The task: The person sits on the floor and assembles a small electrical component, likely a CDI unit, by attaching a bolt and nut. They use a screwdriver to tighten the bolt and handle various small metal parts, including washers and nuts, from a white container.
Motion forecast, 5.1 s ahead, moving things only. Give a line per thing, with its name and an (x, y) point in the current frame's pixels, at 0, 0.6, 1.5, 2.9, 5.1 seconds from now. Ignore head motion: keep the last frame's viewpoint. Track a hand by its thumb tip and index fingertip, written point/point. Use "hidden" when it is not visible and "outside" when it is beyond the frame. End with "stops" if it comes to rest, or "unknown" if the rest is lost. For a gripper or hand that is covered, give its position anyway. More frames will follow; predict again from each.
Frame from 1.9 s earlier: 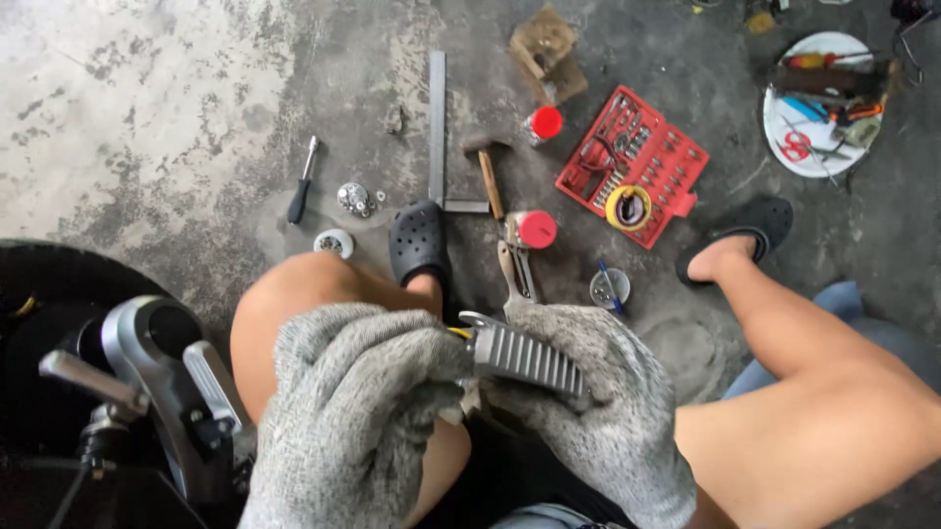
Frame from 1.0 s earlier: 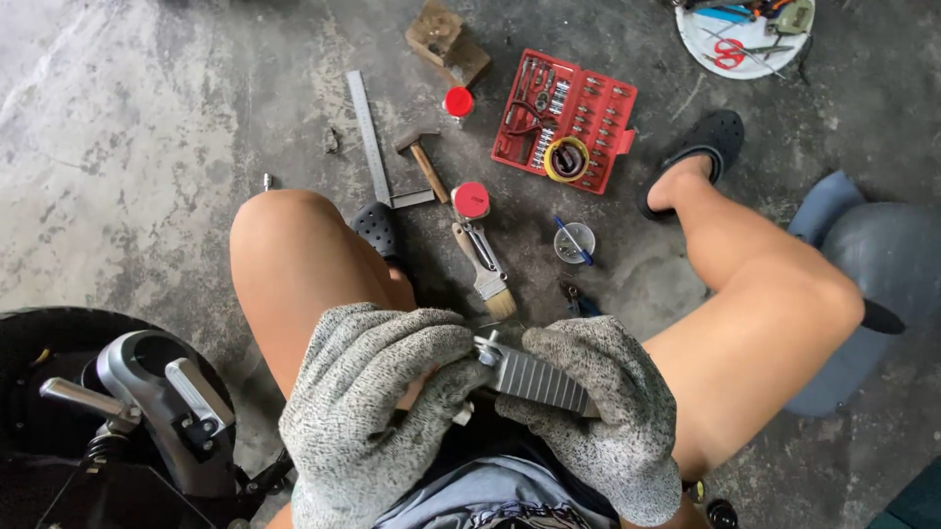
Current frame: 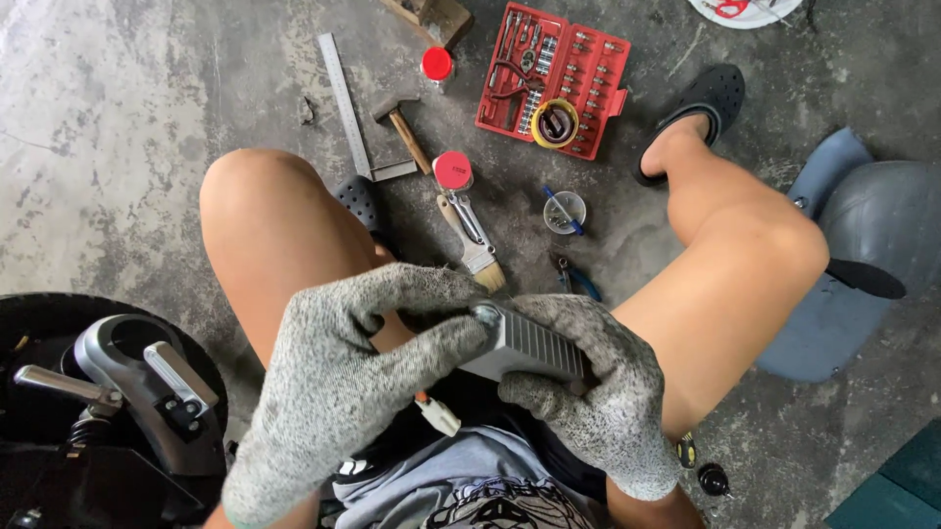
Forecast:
finned grey CDI unit with orange wire: (526, 347) (517, 324) (530, 331) (559, 379) hidden
silver bolt with washer: (485, 314) (480, 283) (498, 295) (529, 358) hidden
left hand: (473, 337)/(477, 301) (432, 292)/(467, 264) (474, 280)/(487, 270) (503, 373)/(519, 319) unknown
right hand: (496, 384)/(521, 310) (512, 354)/(522, 290) (524, 367)/(538, 297) (527, 364)/(563, 320) (273, 149)/(279, 144)

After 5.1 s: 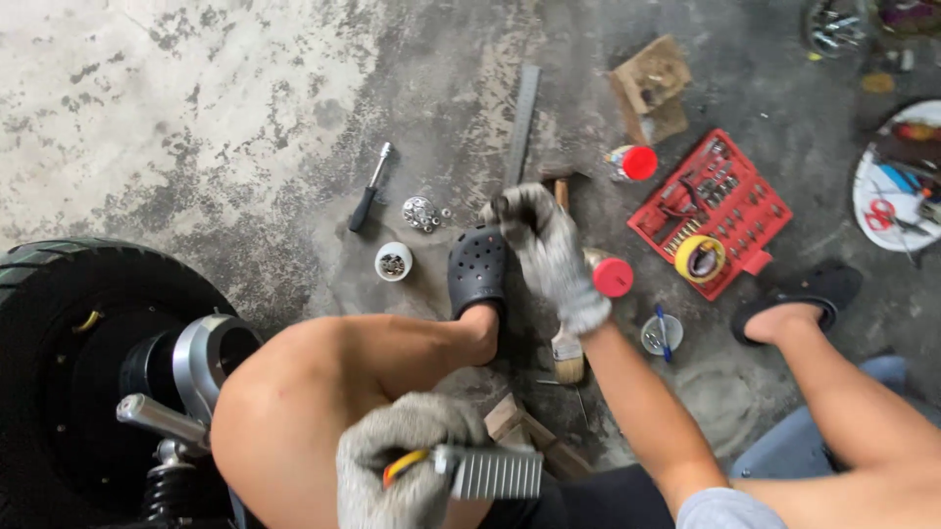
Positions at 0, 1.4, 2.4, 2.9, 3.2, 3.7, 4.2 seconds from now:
finned grey CDI unit with orange wire: hidden outside outside outside (704, 525) (602, 476) (596, 468)
curved metal bracket: (497, 210) outside outside outside (710, 476) (603, 403) (593, 394)
silver bolt with washer: hidden outside outside outside (712, 511) (612, 448) (604, 439)
right hand: (505, 223)/(502, 209) outside outside outside outside/(710, 476) (585, 482)/(598, 430) (578, 467)/(584, 422)

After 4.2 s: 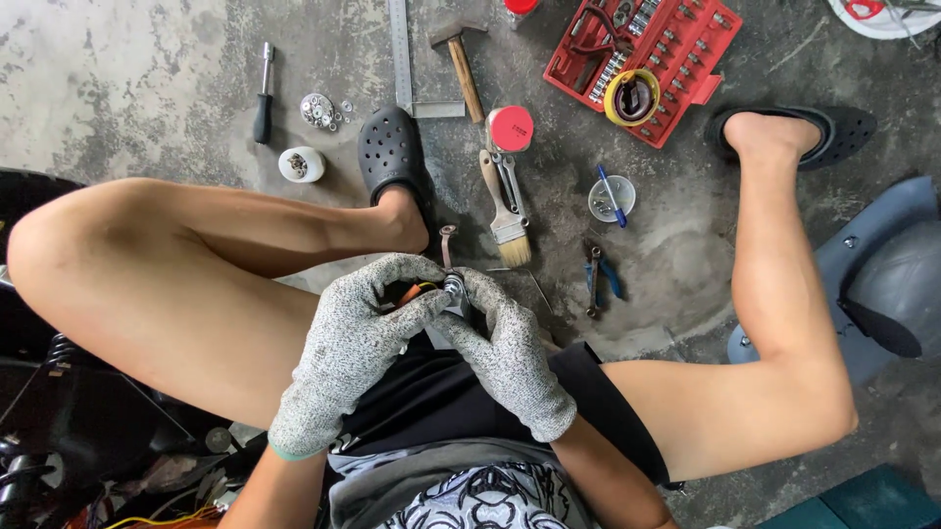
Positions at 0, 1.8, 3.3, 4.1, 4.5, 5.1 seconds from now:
finned grey CDI unit with orange wire: (447, 314) (543, 273) (645, 289) stops
black-handled socket screwdriver: (265, 97) hidden (667, 347) (643, 338) (682, 357) (624, 342)
curved metal bracket: (447, 247) (587, 215) (690, 252) (684, 250) stops
silver bolt with washer: (453, 285) (568, 246) hidden hidden hidden hidden
right hand: (437, 319)/(445, 278) (538, 270)/(549, 238) (634, 286)/(673, 269) (634, 285)/(668, 268) (628, 288)/(664, 269) (631, 297)/(672, 276)

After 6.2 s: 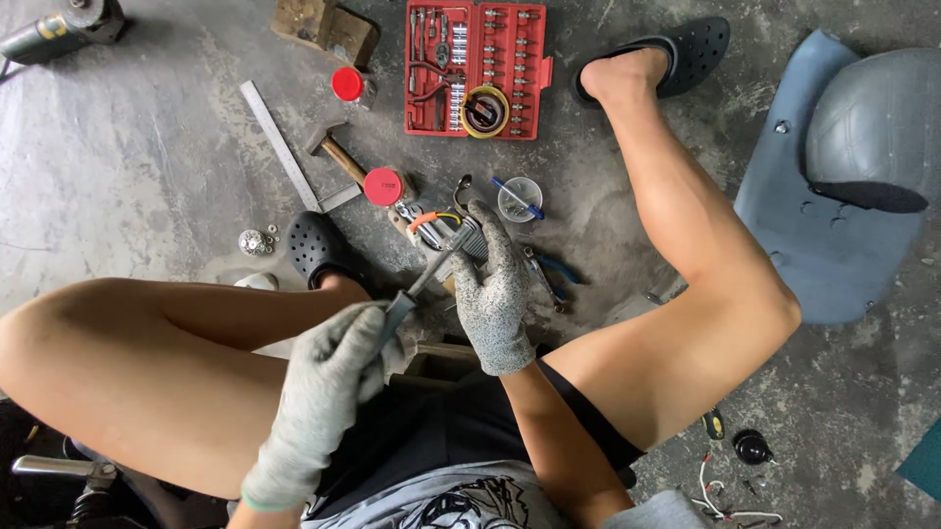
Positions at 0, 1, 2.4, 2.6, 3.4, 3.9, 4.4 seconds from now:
finned grey CDI unit with orange wire: (465, 244) (462, 251) (457, 276) (452, 290) (483, 302) (473, 299) (471, 294)
black-handled socket screwdriver: (401, 304) (387, 296) (392, 345) (391, 358) (401, 375) (393, 370) (382, 359)
curved metal bracket: (459, 194) (455, 195) (459, 244) (452, 256) (501, 279) (488, 277) (487, 282)
left hand: (368, 317)/(404, 318) (391, 344)/(372, 299) (363, 381)/(409, 371) (354, 396)/(401, 384) (398, 430)/(390, 373) (386, 424)/(388, 379) (372, 406)/(392, 373)
right hand: (454, 255)/(475, 206) (451, 261)/(475, 218) (449, 344)/(464, 241) (482, 337)/(470, 258) (475, 300)/(467, 263) (483, 297)/(470, 265) (475, 295)/(475, 275)

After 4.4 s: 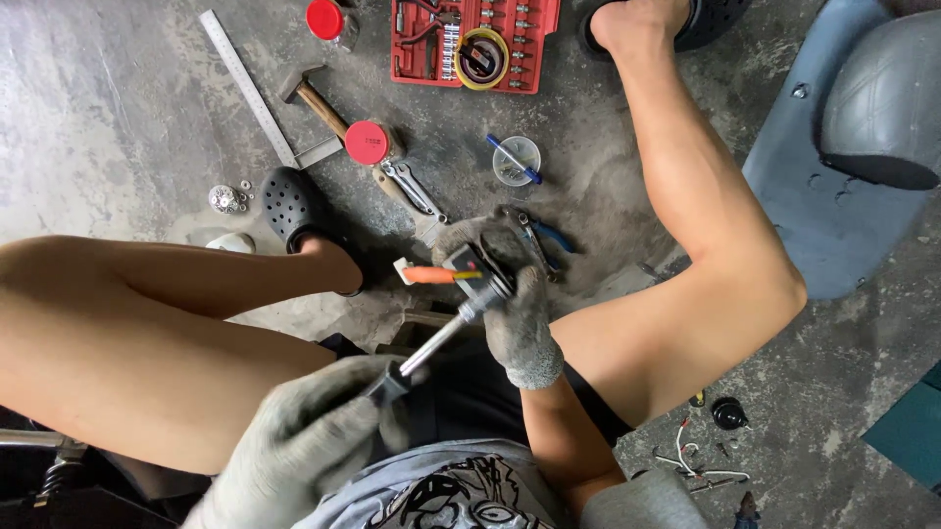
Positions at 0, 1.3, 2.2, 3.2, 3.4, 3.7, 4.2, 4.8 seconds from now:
finned grey CDI unit with orange wire: (472, 272) (455, 261) (445, 270) (438, 265) (426, 245) (444, 226) (461, 211) (441, 235)
black-handled socket screwdriver: (400, 373) (394, 335) (229, 257) (388, 242) stops
curved metal bracket: (490, 259) (449, 208) (450, 317) (453, 330) (442, 315) (451, 294) (466, 263) (452, 279)
silver bolt with washer: hidden hidden (456, 226) (446, 216) (439, 200) (468, 188) (483, 176) (458, 201)
left hand: (377, 407)/(397, 367) (384, 378)/(380, 328) (238, 290)/(275, 271) (439, 231)/(438, 212) (420, 233)/(417, 238) (349, 192)/(348, 198) (295, 195)/(290, 192) (293, 198)/(288, 198)
right hand: (477, 272)/(477, 251) (485, 274)/(485, 232) (487, 218)/(430, 242) (463, 228)/(460, 232) (429, 245)/(446, 189) (487, 186)/(448, 205) (494, 169)/(467, 188) (447, 226)/(466, 208)

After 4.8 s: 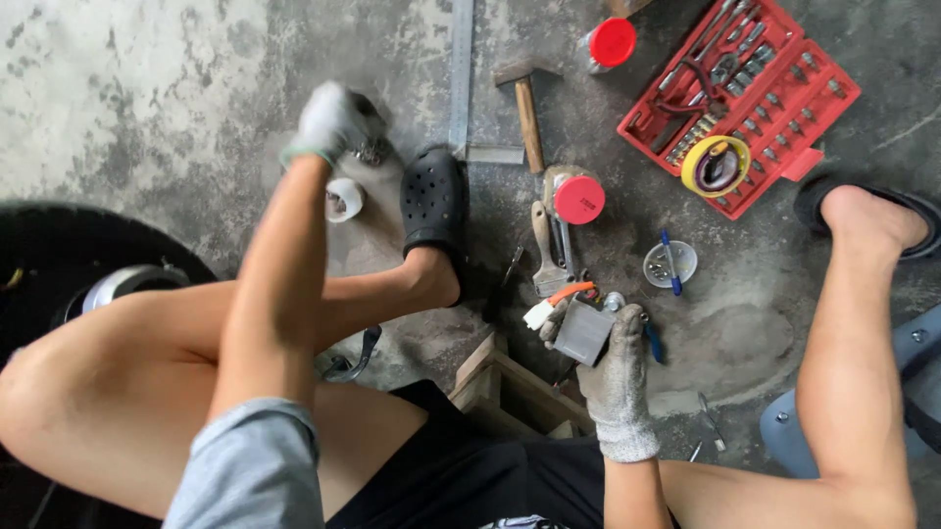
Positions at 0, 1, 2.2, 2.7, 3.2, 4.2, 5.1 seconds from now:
finned grey CDI unit with orange wire: (584, 332) (615, 312) (483, 187) (481, 178) stops
curved metal bracket: (563, 375) (590, 356) hidden hidden hidden hidden hidden
silver bolt with washer: (613, 303) (647, 282) hidden hidden hidden hidden hidden
small lid of nuts and washers: (368, 148) (365, 128) (211, 170) (192, 146) (212, 146) (247, 147) (260, 136)
small white container: (341, 200) (341, 200) (341, 200) (341, 200) (309, 160) (315, 169) (323, 163)
left hand: (375, 125)/(367, 119) (361, 126)/(379, 106) (276, 203)/(273, 178) (282, 188)/(275, 151) (306, 198)/(297, 153) (320, 200)/(305, 159) (327, 199)/(310, 169)
right hand: (596, 328)/(608, 306) (663, 294)/(629, 286) (462, 195)/(483, 155) (356, 194)/(329, 124) (335, 190)/(317, 149) (342, 186)/(318, 154) (347, 186)/(322, 153)

